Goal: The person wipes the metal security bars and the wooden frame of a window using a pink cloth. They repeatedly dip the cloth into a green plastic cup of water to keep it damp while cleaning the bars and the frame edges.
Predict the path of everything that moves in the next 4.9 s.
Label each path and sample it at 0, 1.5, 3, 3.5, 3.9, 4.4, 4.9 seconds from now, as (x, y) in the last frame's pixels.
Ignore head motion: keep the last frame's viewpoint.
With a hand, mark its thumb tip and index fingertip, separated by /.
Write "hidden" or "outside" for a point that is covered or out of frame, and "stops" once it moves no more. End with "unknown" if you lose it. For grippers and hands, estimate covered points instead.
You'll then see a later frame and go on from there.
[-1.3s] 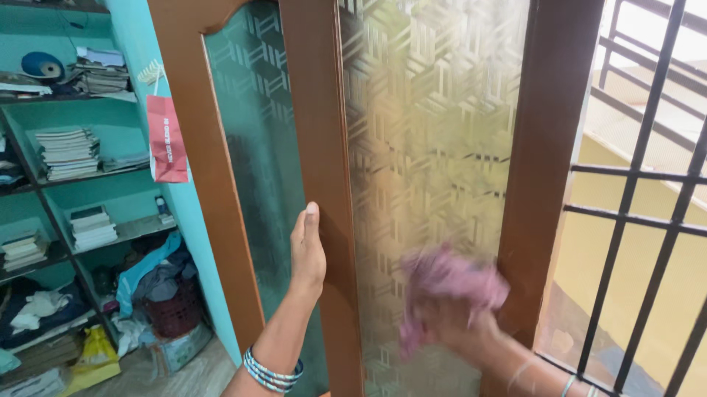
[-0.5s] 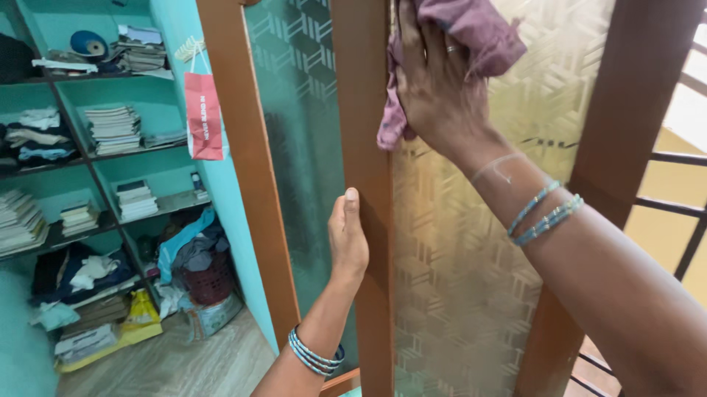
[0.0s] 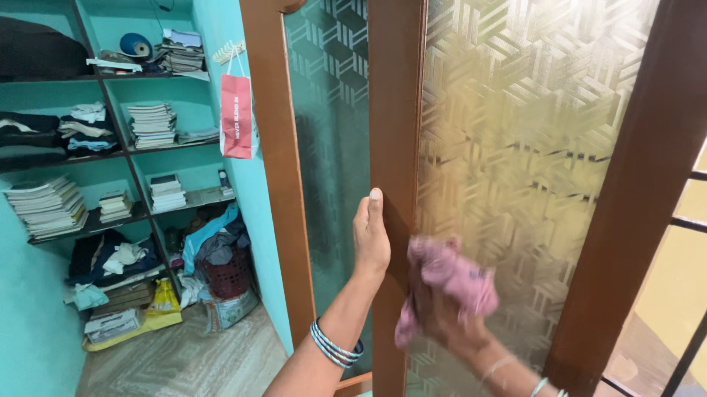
pink cloth: (447, 281) (436, 249) (618, 83) outside (613, 198) (446, 339) (454, 344)
wooden window shutter with patterned glass: (508, 193) (515, 185) (503, 204) (511, 227) (536, 228) (506, 231) (501, 258)
left hand: (373, 194)/(376, 218) (376, 204)/(378, 230) (377, 203)/(376, 232) (376, 201)/(379, 229) (399, 214)/(402, 214) (389, 281)/(386, 261) (378, 287)/(378, 264)
right hand: (421, 293)/(413, 258) (435, 281)/(428, 251) (619, 132)/(625, 71) outside (615, 209)/(645, 181) (441, 375)/(426, 341) (445, 382)/(429, 358)

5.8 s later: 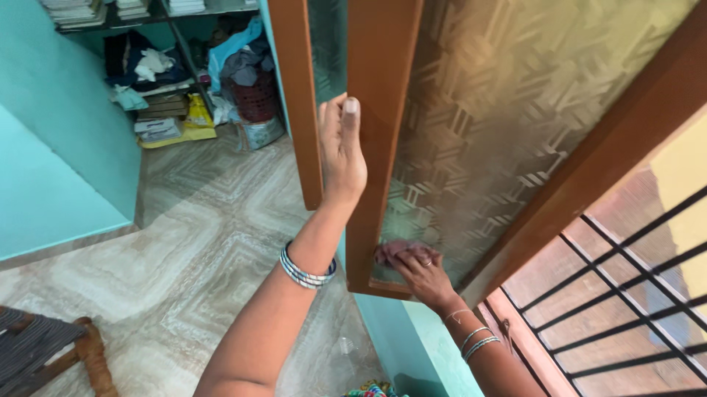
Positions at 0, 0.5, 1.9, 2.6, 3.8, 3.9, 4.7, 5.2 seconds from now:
pink cloth: (402, 253) (566, 108) (517, 118) (392, 276) (491, 253) (476, 267) (495, 172) (410, 217)
wooden window shutter with patterned glass: (486, 121) (489, 147) (481, 183) (471, 188) (481, 191) (481, 187) (463, 184) (465, 198)
left hand: (349, 105)/(357, 102) (367, 87)/(369, 105) (378, 236)/(365, 215) (367, 217)/(365, 206) (369, 218)/(367, 210) (369, 218)/(367, 210) (365, 216)/(367, 206) (359, 223)/(365, 213)
right hand: (409, 273)/(393, 254) (547, 119)/(542, 106) (540, 127)/(546, 83) (398, 293)/(391, 279) (491, 270)/(484, 264) (478, 286)/(471, 278) (494, 183)/(495, 166) (406, 236)/(403, 220)

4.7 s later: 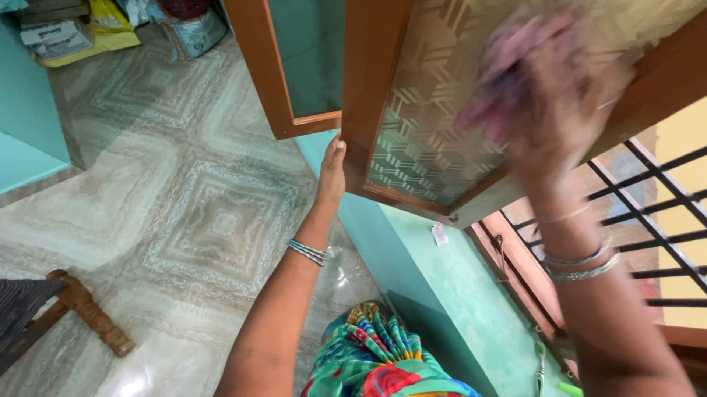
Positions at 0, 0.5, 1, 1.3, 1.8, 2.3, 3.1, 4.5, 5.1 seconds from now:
pink cloth: (519, 72) (394, 139) (367, 193) (404, 205) (433, 237) (398, 179) (354, 199) (509, 191) (484, 223)
wooden window shutter with patterned glass: (464, 94) (465, 112) (454, 99) (465, 101) (476, 110) (476, 110) (451, 112) (476, 126) (476, 126)
left hand: (340, 142)/(342, 129) (334, 151)/(339, 138) (335, 152)/(337, 141) (337, 186)/(334, 177) (393, 246)/(391, 241) (352, 182)/(353, 179) (322, 134)/(333, 122) (489, 202)/(500, 190) (466, 226)/(478, 216)
right hand: (514, 88)/(523, 61) (388, 162)/(385, 144) (380, 210)/(372, 197) (415, 223)/(407, 208) (439, 232)/(436, 223) (410, 183)/(415, 166) (368, 218)/(363, 199) (507, 201)/(510, 190) (487, 235)/(491, 223)

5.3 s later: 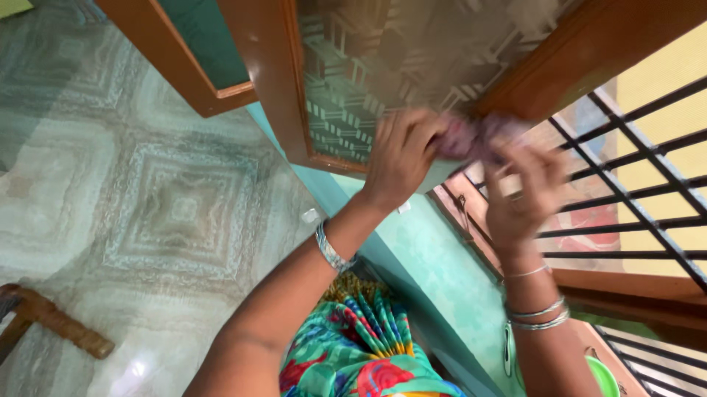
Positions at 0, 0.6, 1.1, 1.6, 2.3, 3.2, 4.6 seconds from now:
pink cloth: (477, 138) (436, 171) (393, 190) (357, 190) (235, 134) (356, 186) (381, 210)
wooden window shutter with patterned glass: (409, 66) (409, 66) (409, 66) (409, 66) (372, 91) (405, 88) (399, 82)
left hand: (433, 145)/(440, 125) (415, 170)/(420, 153) (380, 190)/(383, 180) (302, 184)/(298, 174) (204, 123)/(251, 119) (234, 119)/(264, 113) (254, 139)/(260, 128)
right hand: (486, 163)/(498, 146) (443, 187)/(440, 167) (398, 202)/(394, 187) (351, 199)/(367, 180) (247, 169)/(233, 148) (358, 206)/(349, 192) (378, 218)/(375, 209)

